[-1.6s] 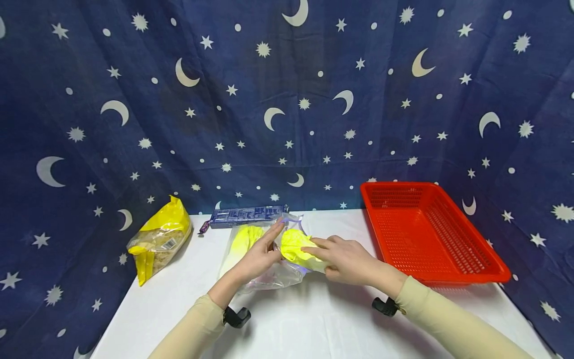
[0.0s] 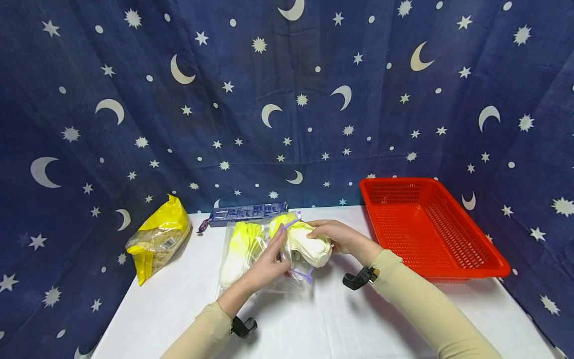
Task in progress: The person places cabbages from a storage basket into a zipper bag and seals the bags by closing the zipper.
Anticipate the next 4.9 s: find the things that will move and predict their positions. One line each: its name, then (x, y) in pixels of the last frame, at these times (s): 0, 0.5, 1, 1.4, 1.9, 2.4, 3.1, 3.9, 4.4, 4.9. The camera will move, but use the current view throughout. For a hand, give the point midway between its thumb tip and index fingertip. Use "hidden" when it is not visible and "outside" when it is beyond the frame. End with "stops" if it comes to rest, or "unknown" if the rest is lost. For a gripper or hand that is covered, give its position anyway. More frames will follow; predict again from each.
yellow-white napa cabbage: (300, 240) (298, 240) (295, 239) (296, 239) (292, 240) (293, 240) (286, 238) (278, 231) (275, 226) (277, 223)
yellow-white napa cabbage: (240, 253) (240, 253) (240, 253) (240, 253) (240, 253) (240, 253) (240, 251) (242, 267) (243, 265) (249, 263)
clear zipper bag with purple seal: (267, 255) (270, 254) (272, 252) (273, 252) (272, 251) (273, 250) (270, 248) (264, 247) (264, 243) (267, 242)
left hand: (290, 246) (292, 247) (292, 245) (292, 243) (287, 239) (285, 237) (277, 227) (262, 216) (256, 210) (258, 206)
right hand: (308, 232) (305, 232) (303, 233) (305, 239) (304, 234) (317, 248) (313, 240) (304, 228) (302, 220) (305, 213)

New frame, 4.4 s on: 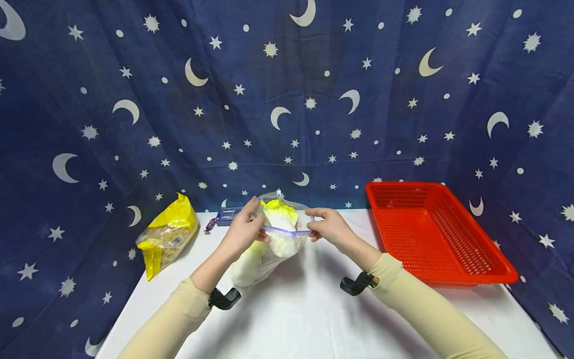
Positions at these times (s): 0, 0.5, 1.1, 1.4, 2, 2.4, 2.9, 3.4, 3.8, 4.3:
yellow-white napa cabbage: (282, 226) (284, 223) (287, 219) (287, 219) (291, 229) (295, 229) stops
yellow-white napa cabbage: (250, 262) (256, 260) (267, 256) (271, 256) (285, 262) (292, 264) (296, 267) stops
clear zipper bag with purple seal: (271, 242) (274, 241) (281, 236) (283, 235) (290, 235) (294, 233) stops
left hand: (264, 209) (265, 206) (267, 198) (267, 195) (269, 190) (271, 190) (278, 196) (277, 193) (279, 191) (272, 192)
right hand: (308, 220) (311, 214) (315, 206) (315, 202) (318, 194) (316, 190) (315, 189) (316, 187) (317, 186) (318, 212)

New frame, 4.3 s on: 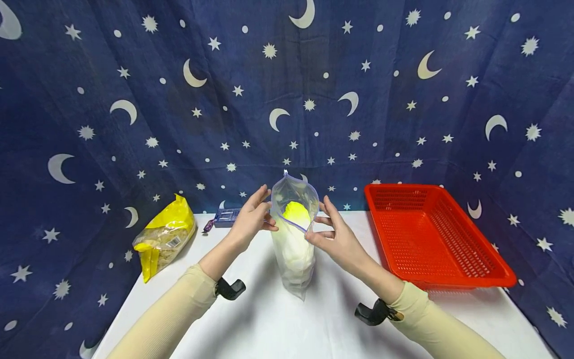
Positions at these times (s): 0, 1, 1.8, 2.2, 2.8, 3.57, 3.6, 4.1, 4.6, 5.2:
yellow-white napa cabbage: (295, 270) (296, 268) (293, 259) (294, 258) (299, 255) (300, 260) stops
left hand: (270, 194) (288, 170) (268, 184) (259, 190) (255, 199) (256, 205) stops
right hand: (317, 214) (317, 223) (327, 215) (336, 204) (343, 195) (345, 199) (345, 199) (344, 180) (283, 183) (260, 198)

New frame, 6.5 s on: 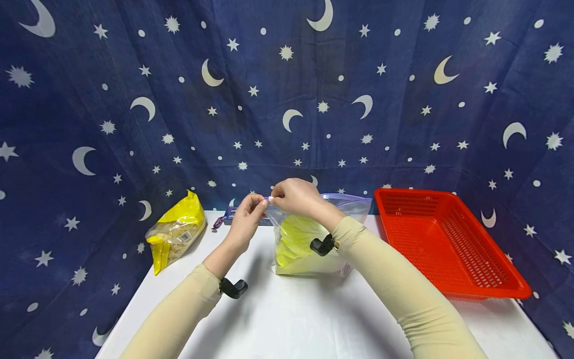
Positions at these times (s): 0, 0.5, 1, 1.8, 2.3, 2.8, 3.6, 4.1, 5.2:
right hand: (273, 201) (274, 198) (272, 199) (279, 199) (278, 200) (281, 199) (291, 200) (297, 200) (315, 201)

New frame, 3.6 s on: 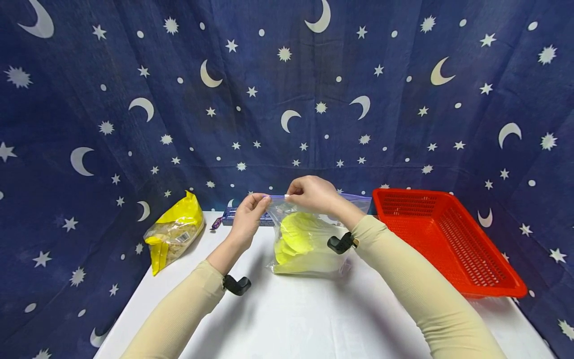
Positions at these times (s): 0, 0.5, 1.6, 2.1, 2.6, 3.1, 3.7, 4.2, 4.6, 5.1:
right hand: (289, 200) (295, 200) (313, 201) (320, 200) (326, 200) (334, 199) (342, 200) (348, 200) (352, 199) (362, 199)

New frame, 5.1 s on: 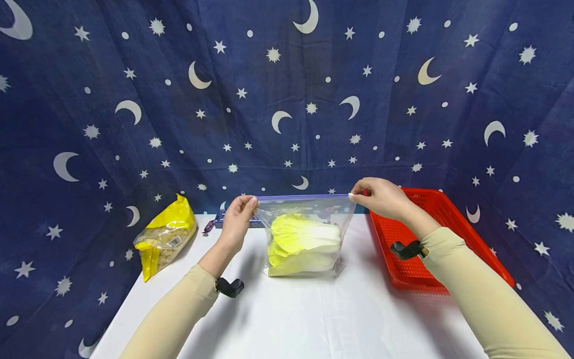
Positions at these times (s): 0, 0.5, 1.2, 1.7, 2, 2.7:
yellow-white napa cabbage: (305, 233) (305, 234) (301, 217) (296, 217) (296, 222) hidden
yellow-white napa cabbage: (301, 261) (301, 261) (298, 240) (293, 234) (295, 239) hidden
clear zipper bag with purple seal: (304, 234) (304, 235) (300, 218) (295, 219) (295, 227) hidden
left hand: (257, 200) (256, 200) (252, 187) (244, 199) (243, 215) unknown
right hand: (353, 198) (352, 198) (346, 185) (341, 201) (342, 217) unknown

